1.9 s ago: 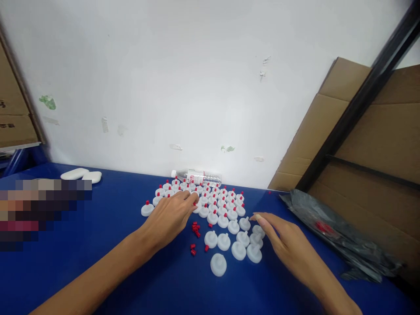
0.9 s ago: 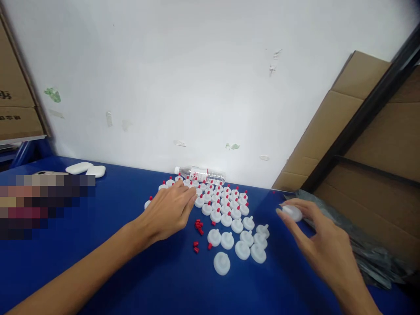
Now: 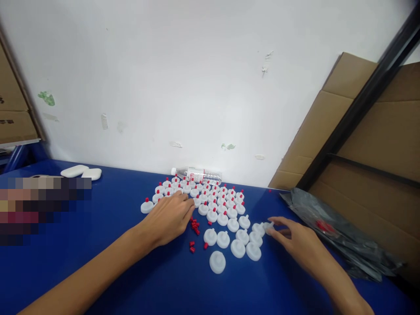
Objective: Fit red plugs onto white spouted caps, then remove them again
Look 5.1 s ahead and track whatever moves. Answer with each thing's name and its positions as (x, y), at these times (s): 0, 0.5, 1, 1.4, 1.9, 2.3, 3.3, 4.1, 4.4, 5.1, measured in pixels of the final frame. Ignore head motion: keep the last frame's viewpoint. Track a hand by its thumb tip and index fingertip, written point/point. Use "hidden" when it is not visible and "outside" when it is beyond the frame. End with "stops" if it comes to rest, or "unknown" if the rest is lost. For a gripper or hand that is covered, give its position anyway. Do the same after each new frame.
white spouted cap: (268, 227) (259, 218) stops
white spouted cap: hidden hidden hidden (237, 232) (234, 236) (272, 210) (269, 248) stops
white spouted cap: (176, 208) (176, 208) (176, 208) (176, 208) (176, 208) (177, 208) (178, 209) (229, 225) (230, 231) (276, 214)
small red plug: (176, 201) (176, 201) (176, 201) (176, 201) (176, 201) hidden hidden (216, 213) hidden hidden
left hand: (192, 205)/(191, 211) (172, 193)/(169, 197) (186, 189)/(184, 189) (226, 241)/(232, 238) (219, 238)/(219, 245) (198, 204)/(193, 213) (180, 194)/(173, 197) (213, 223)/(224, 223) (217, 222)/(222, 220) (192, 202)/(195, 204)
right hand: (270, 227)/(267, 221) (270, 233)/(264, 222) (274, 211)/(269, 203) (235, 245)/(231, 219) (233, 247)/(226, 226) (269, 217)/(267, 205) (279, 229)/(273, 233) (222, 237)/(220, 208) (223, 236)/(220, 220) (270, 211)/(269, 209)

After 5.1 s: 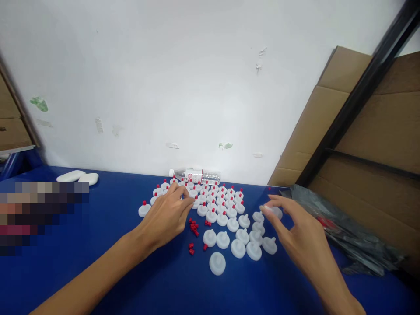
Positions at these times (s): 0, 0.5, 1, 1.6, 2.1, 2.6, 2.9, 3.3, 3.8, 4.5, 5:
white spouted cap: (274, 213) (272, 230) (271, 236) stops
white spouted cap: hidden hidden hidden hidden (228, 238) (285, 208) (284, 220) (275, 228) (270, 226) stops
white spouted cap: (144, 210) (144, 210) (144, 210) (144, 210) (144, 210) (144, 210) (144, 210) hidden hidden (222, 240) (265, 211)
left hand: (190, 203)/(194, 205) (191, 209)/(189, 212) (164, 198)/(157, 203) (174, 198)/(167, 204) (219, 234)/(214, 241) (180, 193)/(175, 203) (183, 213)/(175, 222) (165, 187)/(153, 198) (165, 192)/(157, 204) (222, 223)/(208, 244) (184, 182)/(171, 201)
right hand: (268, 209)/(268, 207) (272, 226)/(269, 229) (277, 210)/(275, 218) (285, 198)/(279, 209) (217, 249)/(213, 228) (277, 210)/(277, 203) (280, 214)/(282, 217) (276, 222)/(273, 224) (280, 207)/(277, 209) (214, 250)/(216, 245) (255, 216)/(255, 204)

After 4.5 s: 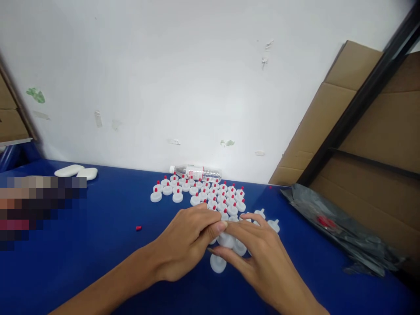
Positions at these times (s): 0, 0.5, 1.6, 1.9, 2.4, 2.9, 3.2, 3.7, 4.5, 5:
white spouted cap: (225, 239) (270, 210) (258, 198) (254, 202) (252, 207) stops
white spouted cap: (178, 197) (178, 197) (178, 197) (178, 197) (178, 197) (178, 197) (179, 199) (221, 218) (231, 243) (228, 234)
left hand: (225, 221)/(210, 242) (187, 179)/(172, 198) (198, 215)/(195, 224) (198, 217)/(198, 223) (195, 213)/(195, 219) (179, 192)/(183, 185) (176, 196)/(181, 192) (199, 227)/(211, 223) (211, 239)/(221, 237) (215, 231)/(210, 248)
right hand: (216, 249)/(219, 243) (259, 215)/(259, 203) (257, 192)/(257, 197) (262, 188)/(254, 202) (258, 190)/(249, 203) (270, 185)/(257, 196) (268, 191)/(254, 198) (233, 241)/(226, 213) (222, 255)/(222, 234) (225, 239)/(218, 225)

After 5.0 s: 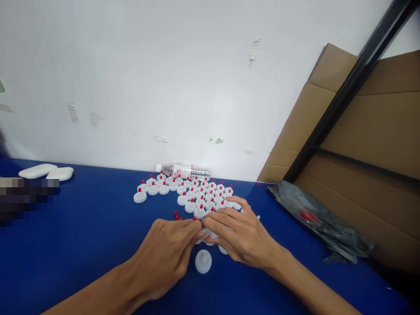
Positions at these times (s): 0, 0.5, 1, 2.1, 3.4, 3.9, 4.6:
white spouted cap: (211, 234) (251, 186) (248, 193) hidden (243, 202) stops
white spouted cap: hidden (229, 205) (229, 205) (229, 205) hidden (209, 241) (220, 219)
left hand: (199, 232)/(193, 250) (174, 196)/(171, 210) (168, 204)/(174, 200) (168, 204)/(174, 191) (186, 220)/(193, 215) (197, 241)/(200, 241) (171, 218)/(179, 223)
right hand: (209, 239)/(202, 225) (247, 187)/(245, 184) (246, 192)/(247, 192) (236, 200)/(231, 202) (216, 240)/(208, 223) (209, 258)/(203, 243) (222, 232)/(218, 229)

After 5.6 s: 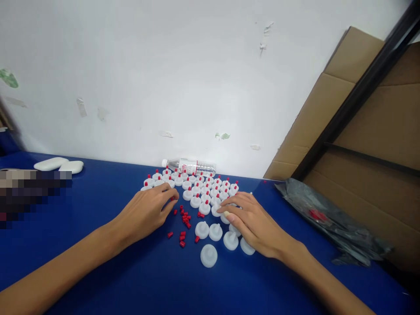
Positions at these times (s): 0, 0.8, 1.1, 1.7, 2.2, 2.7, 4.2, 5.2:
white spouted cap: (227, 204) (227, 204) (227, 202) (216, 234) (236, 203) (226, 205) stops
white spouted cap: (235, 200) (235, 200) (235, 200) (235, 200) hidden hidden (215, 231) (235, 196)
small red plug: hidden hidden (229, 197) (207, 230) hidden hidden hidden hidden
small red plug: hidden hidden hidden (237, 194) hidden hidden (205, 230) hidden
left hand: (176, 199)/(177, 201) (181, 202)/(177, 208) (181, 199)/(178, 205) (206, 237)/(204, 227) (180, 211)/(175, 223) (181, 202)/(180, 207) (200, 231)/(204, 221) (172, 195)/(173, 198)
right hand: (229, 215)/(218, 216) (240, 199)/(229, 205) (237, 203)/(227, 207) (218, 250)/(217, 241) (239, 213)/(233, 212) (235, 205)/(224, 203) (223, 241)/(213, 242) (239, 198)/(232, 199)

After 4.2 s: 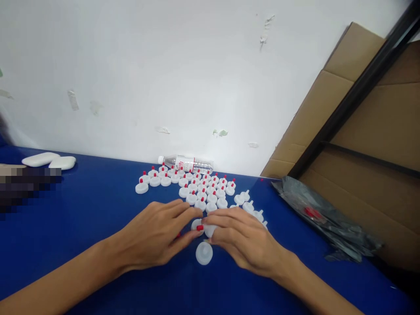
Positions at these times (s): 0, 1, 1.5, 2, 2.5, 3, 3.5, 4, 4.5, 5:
white spouted cap: (211, 229) (232, 194) (231, 199) stops
white spouted cap: (230, 191) (230, 191) (230, 191) (229, 191) (232, 187) (224, 207) (210, 231) (225, 205) (233, 183) (232, 189)
small red plug: (232, 185) hidden hidden hidden hidden (216, 199) (201, 228) hidden hidden hidden
left hand: (196, 229)/(200, 218) (167, 193)/(169, 196) (171, 194)/(175, 193) (173, 200)/(174, 202) (174, 200)/(175, 206) (186, 206)/(190, 199) (199, 232)/(194, 237) (181, 207)/(173, 224) (170, 191)/(170, 194) (173, 193)/(175, 191)
right hand: (219, 239)/(209, 240) (236, 195)/(229, 197) (235, 195)/(231, 204) (236, 196)/(228, 187) (240, 189)/(237, 182) (225, 214)/(223, 208) (215, 241)/(211, 242) (232, 213)/(226, 215) (238, 181)/(234, 192) (241, 183)/(232, 188)

